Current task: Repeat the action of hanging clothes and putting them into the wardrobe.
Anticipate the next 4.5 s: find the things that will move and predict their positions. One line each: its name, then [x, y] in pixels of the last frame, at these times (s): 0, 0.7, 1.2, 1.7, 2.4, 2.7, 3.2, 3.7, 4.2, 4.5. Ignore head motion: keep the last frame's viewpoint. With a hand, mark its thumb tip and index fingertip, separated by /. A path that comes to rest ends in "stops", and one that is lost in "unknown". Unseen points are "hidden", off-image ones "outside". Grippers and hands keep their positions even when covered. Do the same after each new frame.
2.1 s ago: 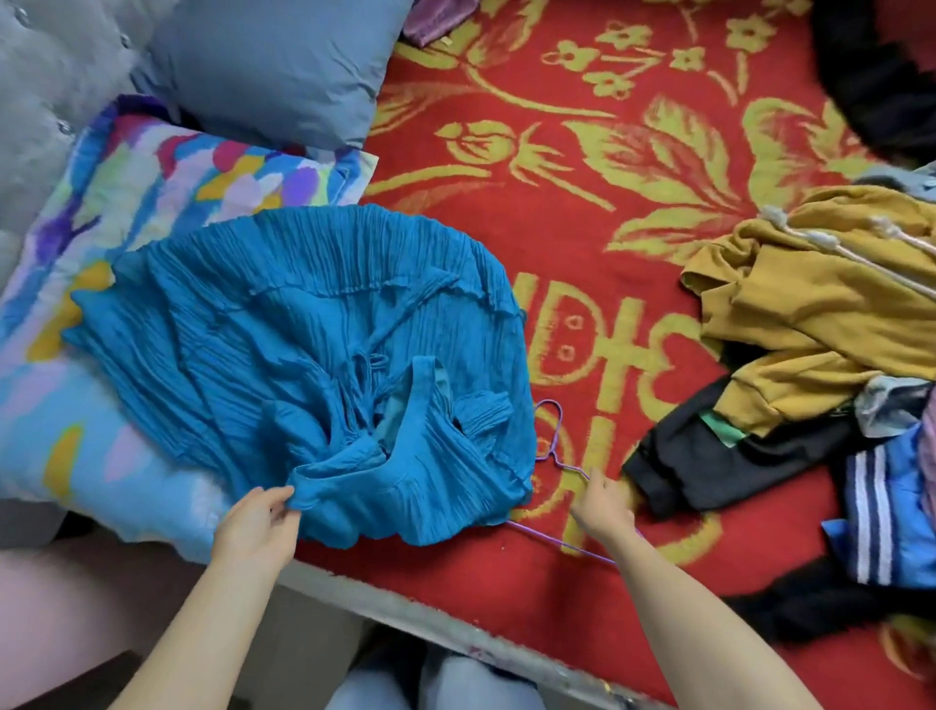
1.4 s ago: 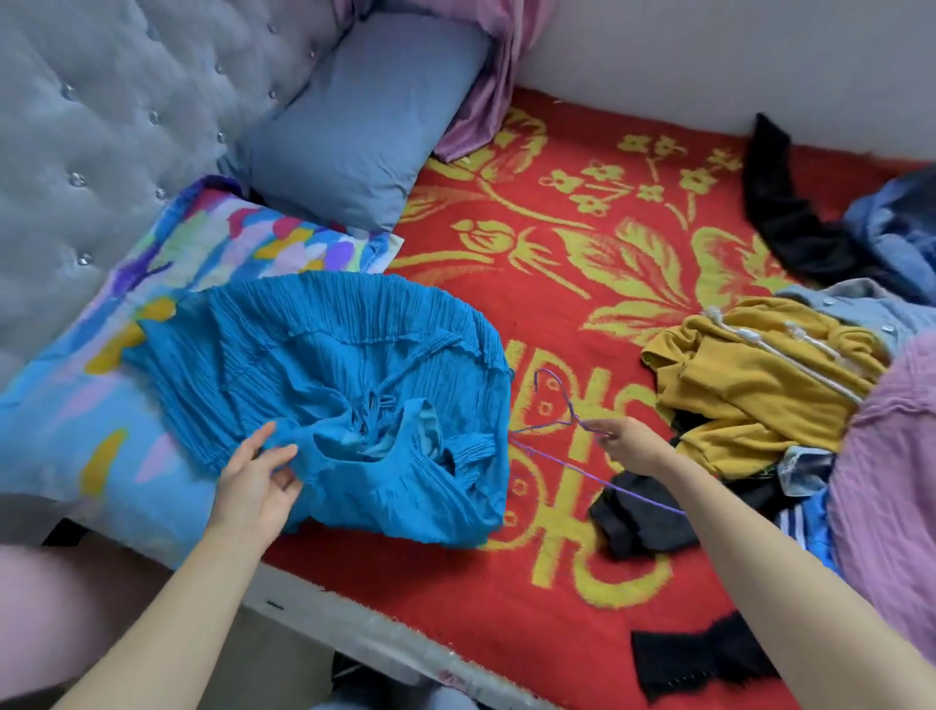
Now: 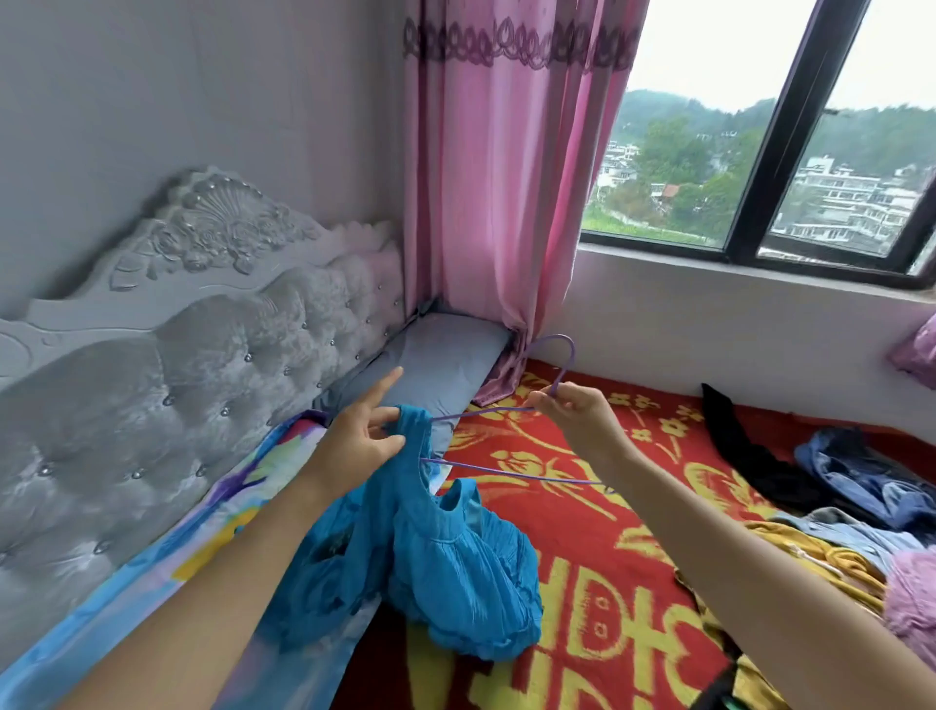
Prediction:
teal dress: [417, 545] [391, 531] [364, 488] [361, 507] [395, 469] [400, 474] [388, 500] [374, 517] [385, 508] [358, 460]
purple hanger: [534, 432] [409, 405] [380, 326] [335, 328] [319, 300] [334, 305] [298, 333] [379, 343] [421, 285] [394, 226]
left hand: [398, 436]/[402, 364] [402, 375]/[402, 372] [349, 317]/[356, 298] [300, 317]/[313, 319] [300, 291]/[293, 279] [307, 294]/[304, 278] [269, 335]/[268, 308] [339, 326]/[349, 302] [294, 300]/[298, 300] [242, 228]/[254, 219]
right hand: [530, 395]/[529, 408] [423, 373]/[419, 386] [486, 425]/[475, 454] [454, 404]/[445, 411] [565, 377]/[535, 340] [553, 399]/[540, 350] [538, 393]/[532, 331] [470, 362]/[475, 374] [538, 283]/[542, 294] [455, 216]/[445, 230]

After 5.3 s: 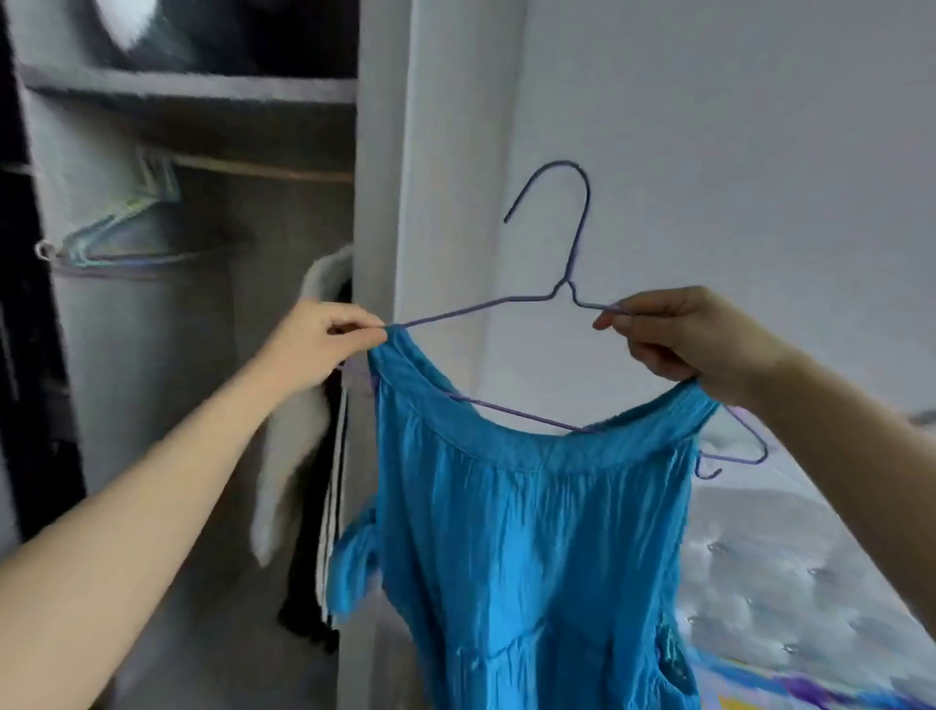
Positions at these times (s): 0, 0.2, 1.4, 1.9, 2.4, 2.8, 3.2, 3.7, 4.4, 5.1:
teal dress: [534, 564] [316, 531] [94, 273] [180, 278] [112, 275] [112, 275] [112, 275] [112, 275] [112, 275] hidden
purple hanger: [556, 337] [410, 322] [285, 215] [343, 218] [329, 205] [329, 205] [329, 205] [329, 205] [329, 205] hidden
blue hanger: [124, 234] [124, 234] [124, 234] [124, 234] [124, 234] [124, 234] [107, 222] [135, 210] [162, 298] outside
left hand: [380, 334]/[393, 311] [230, 312]/[246, 295] [38, 281]/[16, 240] [68, 239]/[65, 218] [4, 235]/outside outside outside outside [129, 355]/[103, 276] outside
right hand: [615, 322]/[599, 331] [460, 311]/[441, 319] [295, 200]/[275, 192] [352, 216]/[336, 213] [264, 212]/[284, 215] [124, 226]/[141, 249] [74, 235]/[72, 250] [105, 213]/[128, 230] [209, 284]/[188, 301] unknown

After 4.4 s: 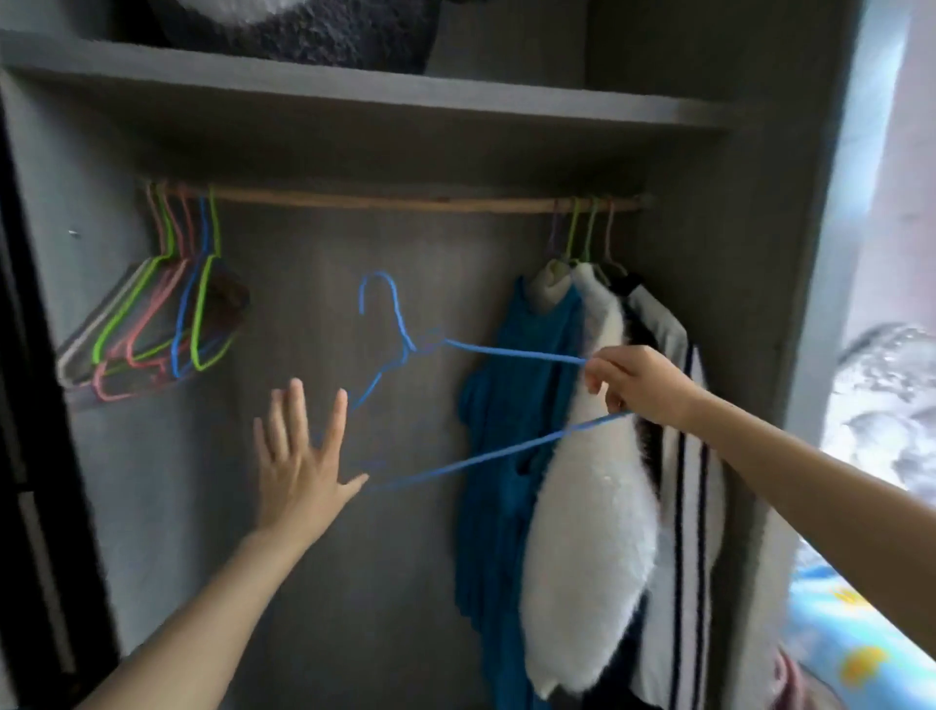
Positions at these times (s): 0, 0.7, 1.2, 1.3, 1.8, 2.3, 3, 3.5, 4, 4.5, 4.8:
blue hanger: [453, 395] outside outside outside outside outside stops
left hand: [356, 494]/[330, 384] outside outside outside outside unknown

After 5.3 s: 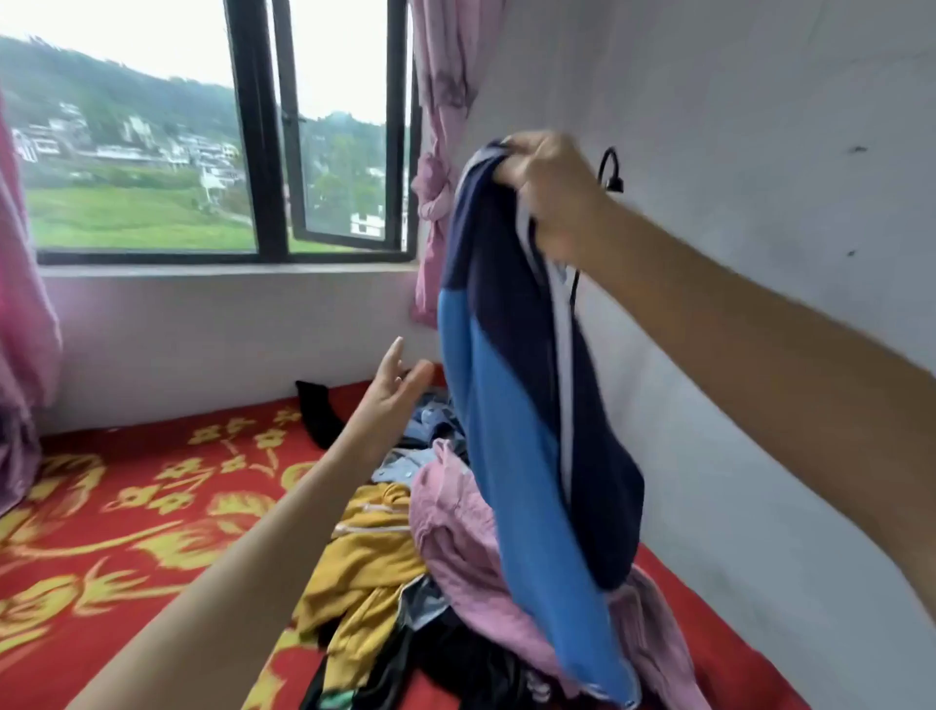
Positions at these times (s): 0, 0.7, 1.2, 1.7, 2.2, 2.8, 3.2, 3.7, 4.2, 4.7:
blue and navy track jacket: [534, 425] [402, 659] [417, 658] [420, 647] [195, 694] outside outside outside outside outside
left hand: [428, 362]/[406, 338] outside outside outside outside unknown
right hand: [487, 184]/[470, 176] [337, 705]/outside outside/[478, 705] outside/[469, 670] [290, 450]/[311, 446] [144, 402]/[174, 413] [67, 378]/[109, 382] [74, 634]/[108, 608] outside outside

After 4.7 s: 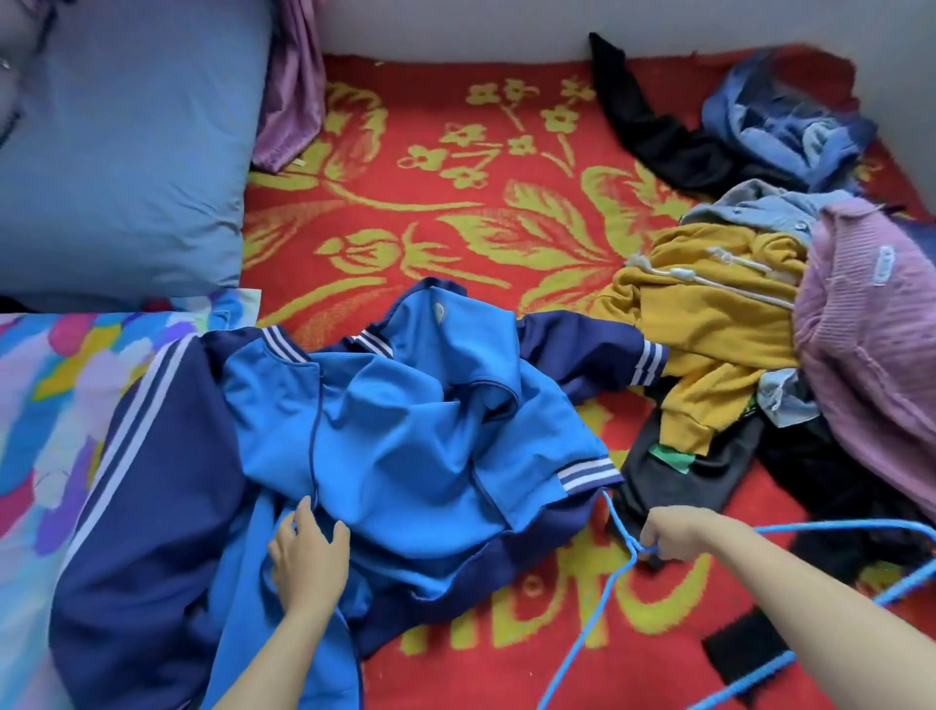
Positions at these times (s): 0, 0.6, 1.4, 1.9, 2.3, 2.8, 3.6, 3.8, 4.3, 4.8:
blue hanger: [687, 600] [499, 385] [459, 391] [340, 393] hidden hidden hidden hidden hidden hidden
blue and navy track jacket: [366, 476] [366, 476] [363, 467] [324, 491] [306, 574] outside hidden hidden hidden hidden
left hand: [339, 522]/[303, 499] [288, 445]/[265, 429] [264, 438]/[269, 404] [230, 458]/[220, 404] outside outside unknown
right hand: [671, 549]/[667, 555] [499, 339]/[516, 364] [484, 366]/[491, 374] [390, 333]/[396, 357] [361, 303]/[383, 355] [403, 349]/[421, 436] unknown

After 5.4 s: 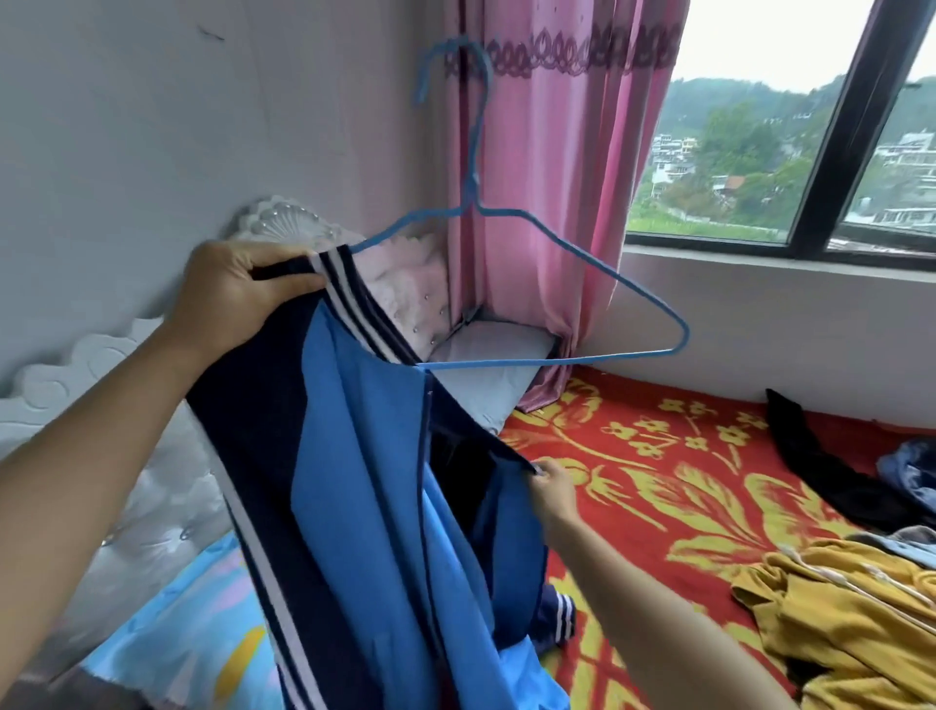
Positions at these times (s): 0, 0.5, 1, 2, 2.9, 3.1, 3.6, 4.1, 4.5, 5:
blue hanger: [475, 271] [473, 296] [530, 262] [538, 197] [452, 266] [334, 378] hidden hidden hidden hidden
blue and navy track jacket: [380, 505] [453, 483] [505, 461] [508, 432] [471, 572] outside hidden hidden hidden hidden
left hand: [327, 282]/[330, 237] [337, 317]/[341, 285] [404, 318]/[399, 313] [399, 228]/[389, 210] [234, 400]/[250, 408] outside unknown
right hand: [524, 479]/[517, 475] [679, 329]/[695, 328] [624, 258]/[650, 263] [702, 241]/[717, 251] [629, 276]/[711, 320] [556, 365]/[640, 408] unknown

